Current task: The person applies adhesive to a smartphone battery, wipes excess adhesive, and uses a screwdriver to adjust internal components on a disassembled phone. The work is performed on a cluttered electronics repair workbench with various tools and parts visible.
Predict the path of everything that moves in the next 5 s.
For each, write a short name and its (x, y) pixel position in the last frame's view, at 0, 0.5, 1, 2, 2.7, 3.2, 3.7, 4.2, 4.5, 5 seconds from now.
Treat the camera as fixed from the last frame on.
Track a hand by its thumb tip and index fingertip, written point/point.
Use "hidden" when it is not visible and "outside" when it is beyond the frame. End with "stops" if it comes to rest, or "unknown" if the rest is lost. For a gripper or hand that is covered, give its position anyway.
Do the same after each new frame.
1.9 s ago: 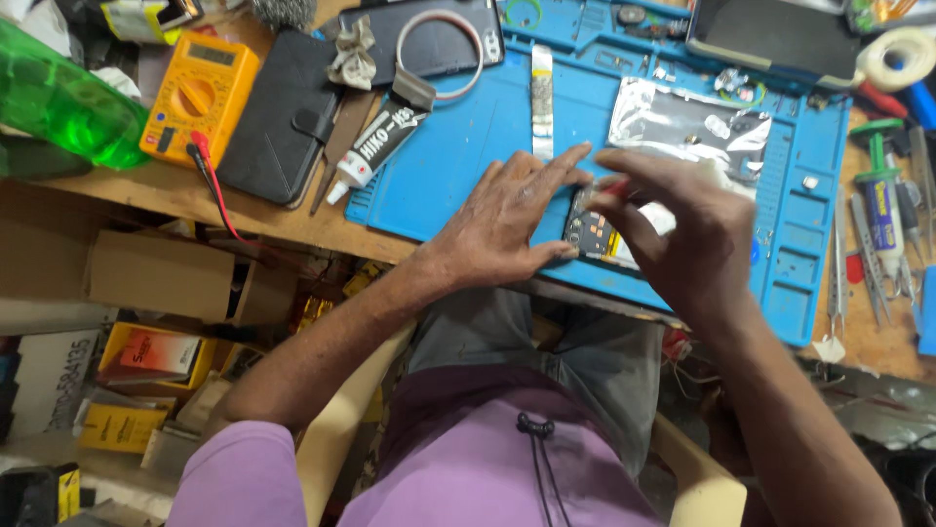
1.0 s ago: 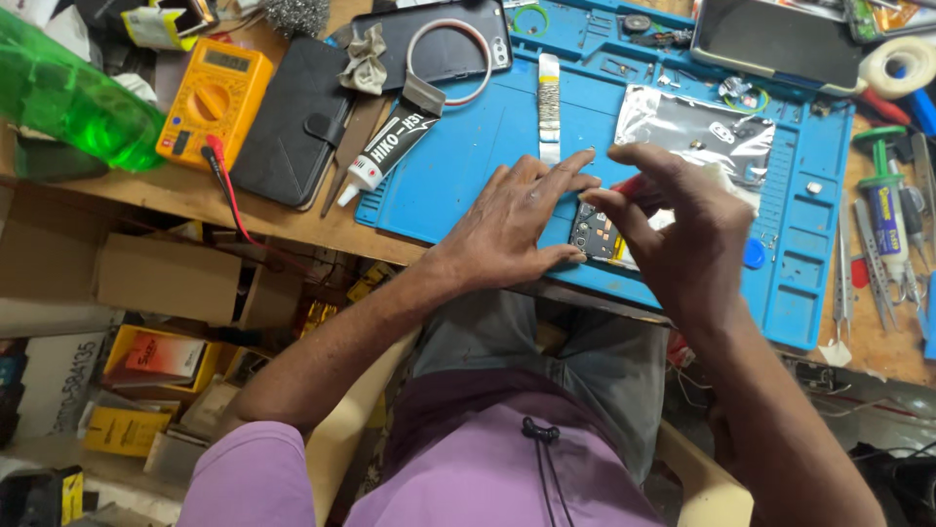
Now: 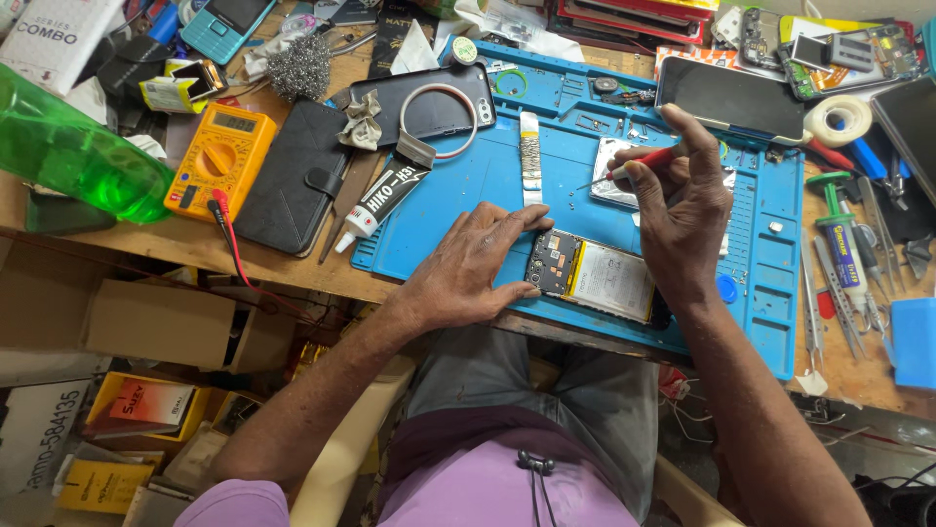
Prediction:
red-handled precision screwdriver: (646, 161) (650, 163) (659, 168) (648, 237) (644, 239) (594, 227) (615, 228) (614, 220) (606, 233) (652, 175)
left hand: (533, 300)/(545, 207) (536, 292)/(547, 209) (571, 209)/(565, 190) (526, 265)/(554, 256) (523, 269)/(551, 252) (535, 289)/(556, 229) (532, 300)/(549, 216) (535, 298)/(549, 218) (536, 301)/(550, 219) (537, 291)/(543, 210)
right hand: (630, 166)/(666, 119) (634, 167)/(673, 121) (646, 170)/(692, 123) (647, 232)/(690, 194) (637, 236)/(681, 198) (569, 245)/(574, 189) (585, 241)/(591, 195) (596, 239)/(603, 187) (592, 251)/(584, 200) (635, 178)/(667, 121)

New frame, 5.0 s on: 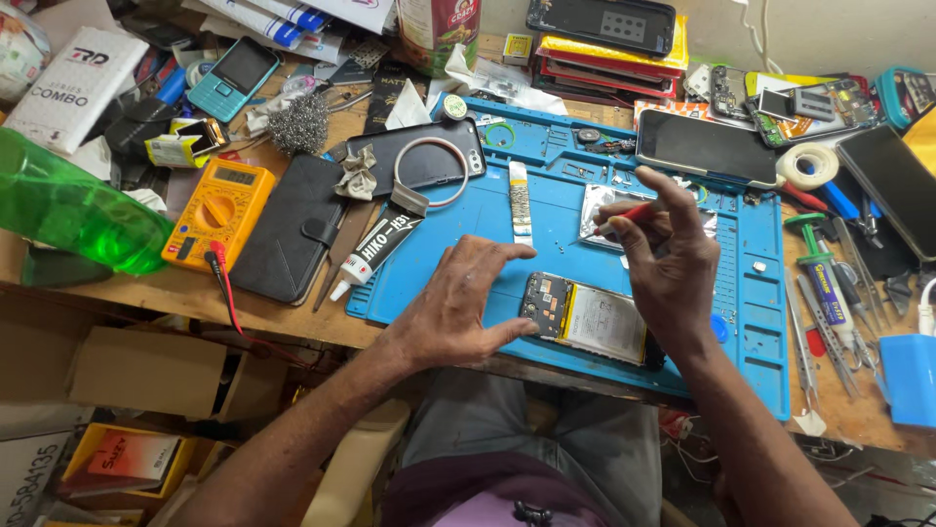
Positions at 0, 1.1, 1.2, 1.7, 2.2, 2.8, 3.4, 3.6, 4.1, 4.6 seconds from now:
red-handled precision screwdriver: (632, 217) (601, 260) (601, 261) (600, 264) (597, 266) (596, 280) (561, 279) (566, 273) (551, 276) (552, 278)
left hand: (526, 331)/(530, 252) (492, 298)/(515, 279) (491, 298)/(515, 280) (512, 319)/(527, 269) (519, 334)/(530, 268) (521, 336)/(529, 268) (521, 337)/(530, 259) stops
right hand: (616, 220)/(642, 167) (596, 257)/(623, 211) (596, 257)/(620, 212) (596, 260)/(623, 214) (592, 264)/(621, 219) (586, 279)/(615, 244) (538, 291)/(537, 248) (540, 290)/(538, 251) (539, 292)/(542, 242) (540, 296)/(540, 243)

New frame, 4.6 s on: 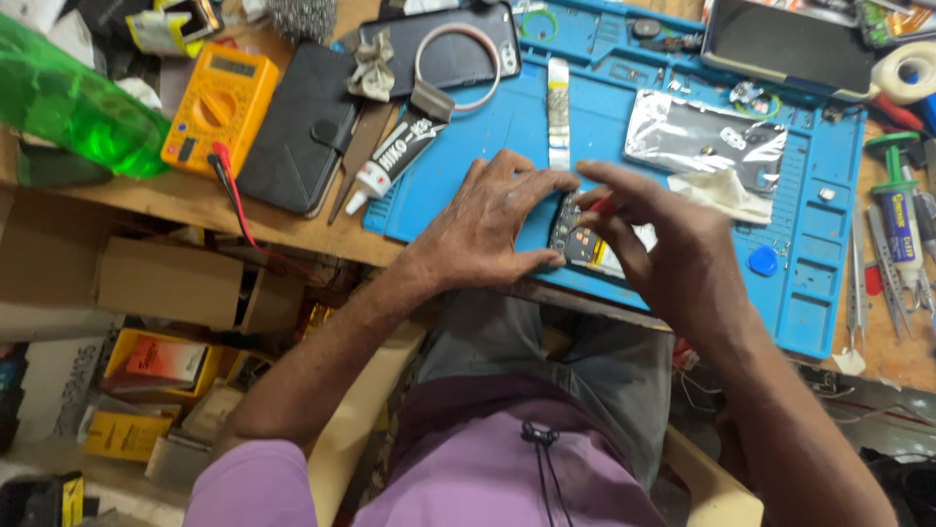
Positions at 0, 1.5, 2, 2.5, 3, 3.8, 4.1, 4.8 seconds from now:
red-handled precision screwdriver: (601, 206) (673, 174) (655, 181) (659, 164) (657, 164) (647, 187) (615, 195) (633, 175)
left hand: (557, 265)/(576, 179) (533, 204)/(549, 186) (535, 215)/(561, 206) (530, 210)/(558, 197) (529, 208)/(558, 195) (528, 211)/(559, 196) (534, 217)/(561, 192) (541, 270)/(575, 165)
right hand: (583, 228)/(592, 163) (652, 172)/(713, 121) (629, 182)/(685, 130) (634, 158)/(684, 107) (631, 159)/(681, 108) (611, 190)/(677, 140) (586, 215)/(614, 149) (602, 180)/(616, 134)

